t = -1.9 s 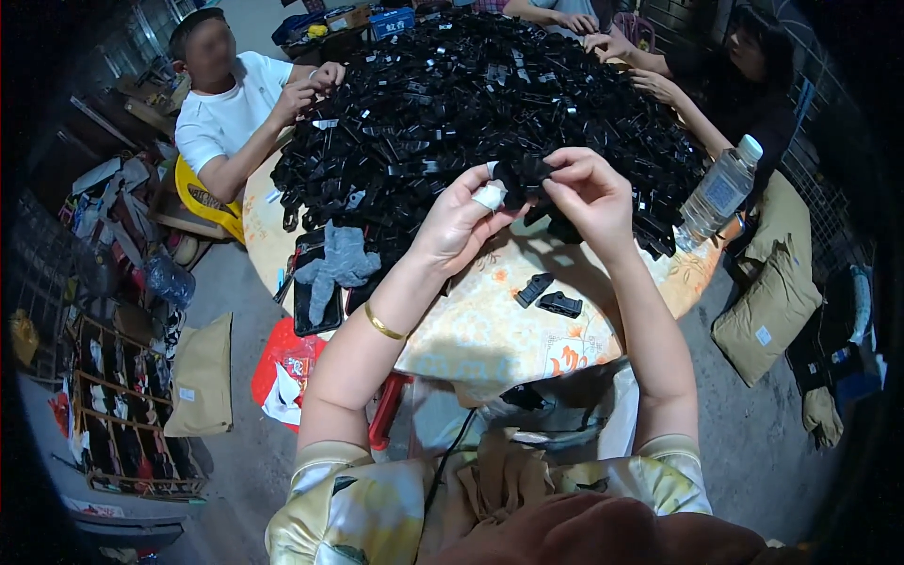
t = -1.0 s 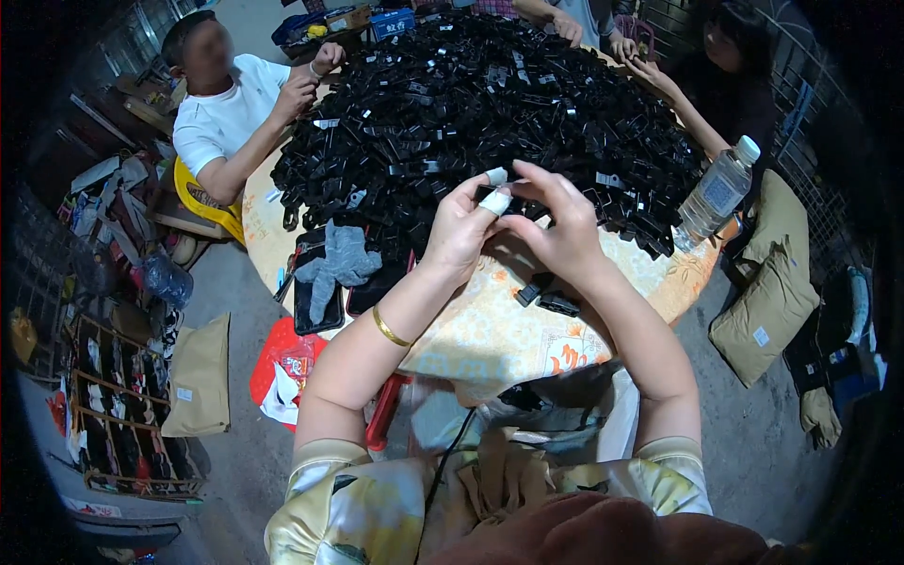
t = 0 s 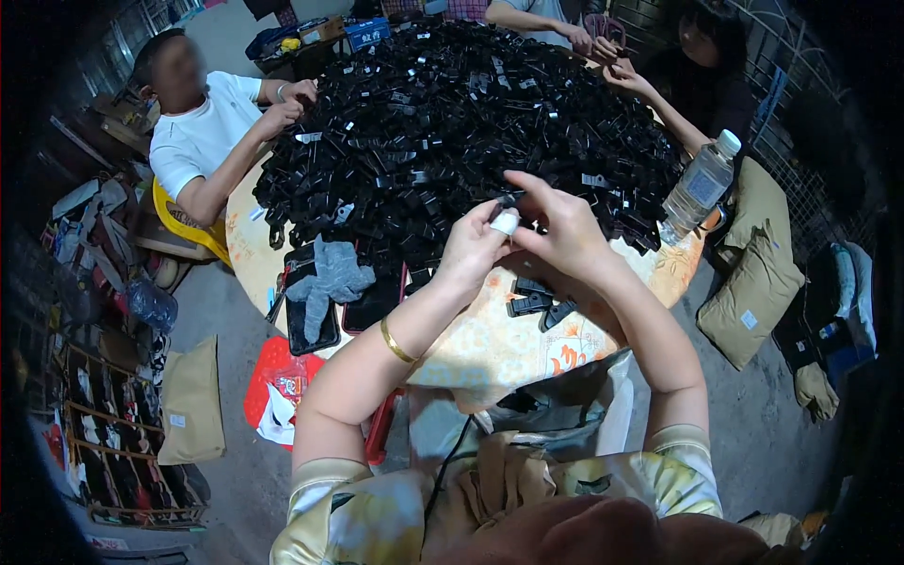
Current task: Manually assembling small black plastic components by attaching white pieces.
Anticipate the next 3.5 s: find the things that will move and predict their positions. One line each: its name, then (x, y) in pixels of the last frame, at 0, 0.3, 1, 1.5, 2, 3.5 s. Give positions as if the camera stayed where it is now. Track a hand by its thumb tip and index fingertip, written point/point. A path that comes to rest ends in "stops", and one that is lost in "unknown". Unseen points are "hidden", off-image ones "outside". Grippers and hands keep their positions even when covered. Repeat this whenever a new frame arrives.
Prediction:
black plastic clip: (517, 209) (518, 227) (495, 221) (522, 224) (538, 275) (528, 307)
left hand: (515, 215)/(522, 206) (502, 208)/(513, 205) (464, 190)/(492, 192) (509, 218)/(523, 212) (539, 278)/(546, 257) (520, 242)/(523, 222)
right hand: (519, 233)/(511, 180) (533, 131)/(544, 117) (514, 226)/(491, 189) (518, 234)/(511, 178) (564, 161)/(567, 143) (541, 193)/(536, 167)

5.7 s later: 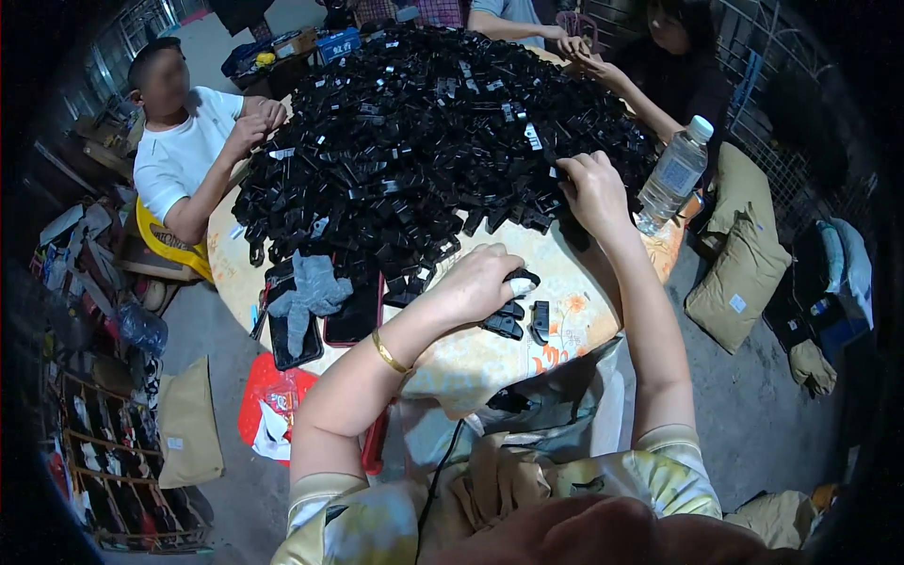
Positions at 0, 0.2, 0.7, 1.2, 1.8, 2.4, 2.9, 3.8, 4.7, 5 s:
black plastic clip: hidden hidden (484, 201) (484, 203) (485, 208) (491, 222) (503, 224) (532, 304) stops
black plastic clip: hidden hidden hidden hidden hidden hidden hidden (560, 219) (478, 215) (474, 207)
left hand: (519, 284)/(518, 266) (520, 257)/(512, 219) (485, 218)/(474, 183) (491, 208)/(496, 199) (499, 216)/(499, 201) (472, 211)/(491, 214) (490, 230)/(500, 216) (516, 255)/(518, 235) (471, 196)/(480, 183) (469, 194)/(472, 172)
right hand: (568, 184)/(565, 165) (558, 169)/(565, 155) (494, 205)/(483, 184) (508, 134)/(498, 111) (510, 110)/(510, 89) (515, 231)/(502, 209) (504, 238)/(486, 199) (567, 237)/(567, 197) (473, 124)/(487, 111) (496, 159)/(487, 136)

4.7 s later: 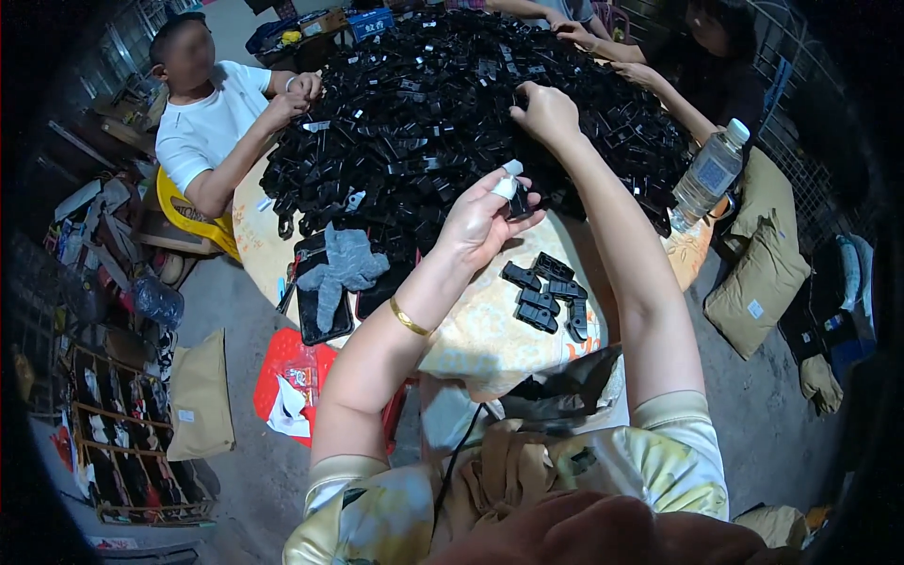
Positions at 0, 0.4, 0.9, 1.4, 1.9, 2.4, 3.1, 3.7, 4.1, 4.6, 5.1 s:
black plastic clip: (517, 199) (515, 190) (528, 180) (534, 194) (564, 262) (557, 260) stops
black plastic clip: hidden hidden hidden hidden hidden hidden hidden (525, 166) (528, 188) (539, 166) (544, 168)
left hand: (511, 179)/(519, 167) (510, 178)/(513, 155) (523, 192)/(511, 162) (517, 186)/(517, 164) (566, 271)/(563, 251) (539, 225)/(535, 196) (520, 192)/(520, 160) (511, 175)/(510, 151) (501, 174)/(503, 164) (516, 168)/(521, 151) (531, 184)/(528, 158)
right hand: (511, 109)/(525, 97) (538, 145)/(529, 121) (544, 195)/(537, 172) (527, 205)/(529, 162) (553, 132)/(546, 106) (547, 125)/(550, 114) (543, 134)/(551, 125) (555, 147)/(544, 133) (546, 192)/(535, 180) (550, 175)/(543, 166) (559, 165)/(543, 154)

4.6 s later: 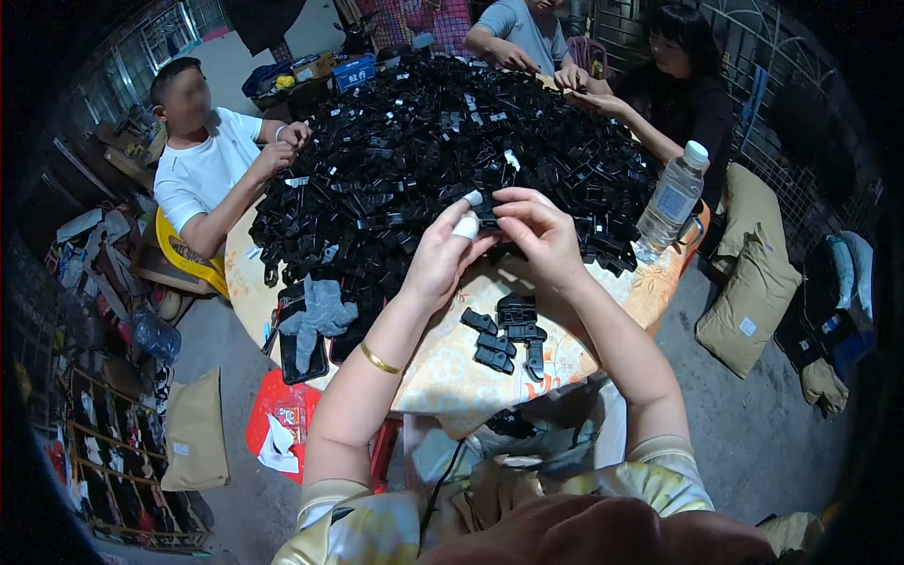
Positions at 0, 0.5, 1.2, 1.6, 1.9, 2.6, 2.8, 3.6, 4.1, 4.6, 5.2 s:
black plastic clip: (487, 216) (492, 218) (488, 226) (485, 242) (494, 261) (509, 297) (509, 297) (509, 297) (509, 297) (509, 297) hidden
black plastic clip: hidden hidden hidden hidden hidden (470, 217) (471, 218) (483, 213) (483, 215) (486, 236) (517, 300)
left hand: (471, 219)/(478, 201) (487, 232)/(484, 207) (490, 242)/(485, 214) (486, 231)/(480, 217) (528, 300)/(530, 267) (474, 219)/(479, 207) (466, 214)/(478, 204) (478, 220)/(482, 199) (476, 220)/(473, 197) (495, 245)/(485, 228) (483, 256)/(487, 227)
right hand: (503, 223)/(497, 214) (511, 212)/(498, 202) (504, 221)/(498, 220) (523, 197)/(515, 194) (526, 177)/(526, 154) (491, 181)/(485, 157) (488, 165)/(479, 149) (496, 219)/(497, 201) (496, 226)/(497, 209) (532, 181)/(532, 176) (497, 198)/(505, 188)

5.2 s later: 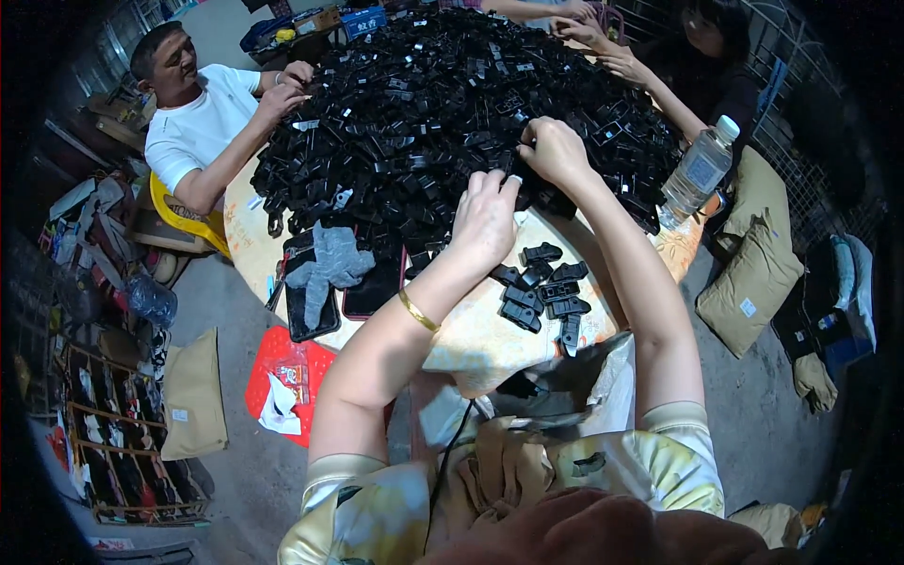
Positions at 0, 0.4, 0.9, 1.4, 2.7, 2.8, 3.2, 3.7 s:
black plastic clip: (523, 145) (546, 131) (565, 151) (517, 170) (492, 158) (518, 180) (539, 214) (563, 257)
left hand: (509, 208)/(515, 178) (513, 210)/(516, 188) (533, 219)/(528, 195) (514, 181)/(520, 162) (513, 157)/(508, 143) (529, 191)/(521, 169) (553, 251)/(547, 247) (528, 214)/(530, 203)
right hand: (522, 150)/(531, 140) (542, 129)/(539, 115) (560, 144)/(558, 136) (528, 180)/(528, 161) (563, 149)/(567, 129) (579, 160)/(574, 146) (565, 221)/(560, 193) (547, 163)/(547, 149)

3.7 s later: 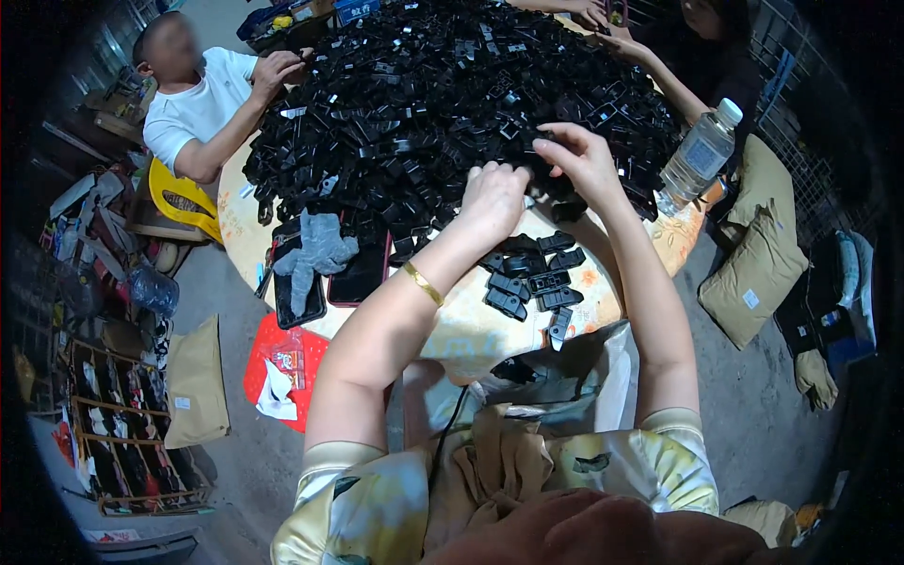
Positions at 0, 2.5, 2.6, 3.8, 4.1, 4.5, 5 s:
black plastic clip: (545, 145) (529, 259) (531, 258) (525, 238) stops
black plastic clip: hidden (563, 215) (564, 214) (518, 125) (510, 154) stops
left hand: (518, 197)/(521, 187) (533, 227)/(537, 215) (536, 229)/(538, 219) (508, 156)/(509, 140) (521, 170)/(510, 146) (522, 165)/(524, 143) (505, 150)/(509, 140)
right hand: (536, 145)/(537, 130) (578, 220)/(570, 200) (577, 220)/(569, 199) (526, 108)/(518, 89) (526, 162)/(515, 132) (531, 155)/(528, 116) (519, 167)/(514, 125)

